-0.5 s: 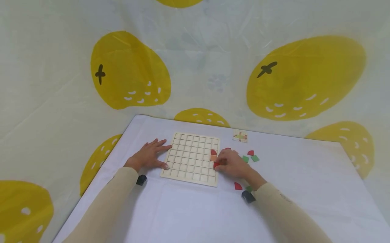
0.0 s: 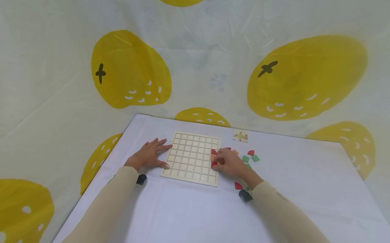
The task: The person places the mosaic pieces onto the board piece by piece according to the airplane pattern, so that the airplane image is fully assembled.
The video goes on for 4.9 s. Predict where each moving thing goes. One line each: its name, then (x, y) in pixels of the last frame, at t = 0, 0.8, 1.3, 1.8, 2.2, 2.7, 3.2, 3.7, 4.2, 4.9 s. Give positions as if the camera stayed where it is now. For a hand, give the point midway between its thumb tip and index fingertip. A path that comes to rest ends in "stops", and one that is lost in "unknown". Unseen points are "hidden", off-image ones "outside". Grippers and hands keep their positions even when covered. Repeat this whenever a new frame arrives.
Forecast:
right hand: (215, 166) (215, 166) (214, 165) (224, 160) (234, 157) (243, 157) (245, 158) (243, 158) (240, 158) (239, 160)

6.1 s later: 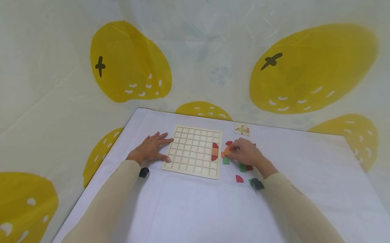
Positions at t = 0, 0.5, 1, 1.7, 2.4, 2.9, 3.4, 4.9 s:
orange square tile: (227, 153) (223, 153) (219, 153) (213, 156) (210, 157) stops
right hand: (231, 154) (227, 153) (223, 155) (217, 157) (213, 158) (212, 159) (211, 159) (220, 153)

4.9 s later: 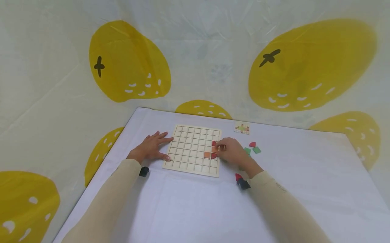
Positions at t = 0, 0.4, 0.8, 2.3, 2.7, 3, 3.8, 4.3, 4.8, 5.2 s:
orange square tile: hidden hidden (236, 144) (233, 147) (228, 147) (226, 149) (219, 150) (215, 149) (212, 149) (211, 150)
right hand: (219, 151) (236, 146) (240, 144) (238, 149) (233, 150) (230, 150) (224, 151) (220, 151) (216, 151) (215, 151)

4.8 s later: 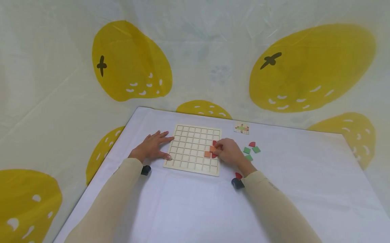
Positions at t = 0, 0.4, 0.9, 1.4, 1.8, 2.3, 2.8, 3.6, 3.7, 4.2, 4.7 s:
right hand: (217, 151) (216, 150) (214, 149) (213, 148) (213, 148) (213, 149) (213, 148) (223, 146) (226, 146) (238, 146) (249, 147)

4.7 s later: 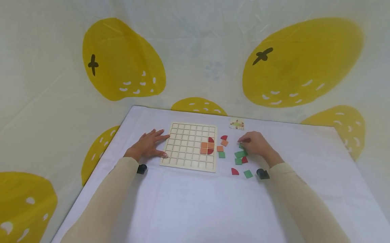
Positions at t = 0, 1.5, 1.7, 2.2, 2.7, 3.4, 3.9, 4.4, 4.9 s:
green square tile: (241, 146) (238, 148) (237, 147) (232, 146) (225, 147) (215, 147) (211, 146) (206, 146) (202, 145)
right hand: (244, 143) (245, 150) (244, 149) (238, 147) (231, 148) (221, 148) (216, 148) (212, 147) (209, 147)

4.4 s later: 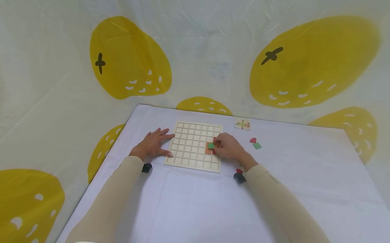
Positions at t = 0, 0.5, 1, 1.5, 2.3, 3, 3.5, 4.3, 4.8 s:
green square tile: (211, 146) (207, 145) (205, 145) stops
right hand: (217, 147) (214, 147) (212, 146) (211, 145) (210, 144) (208, 144) (218, 144) (253, 144) (263, 144)

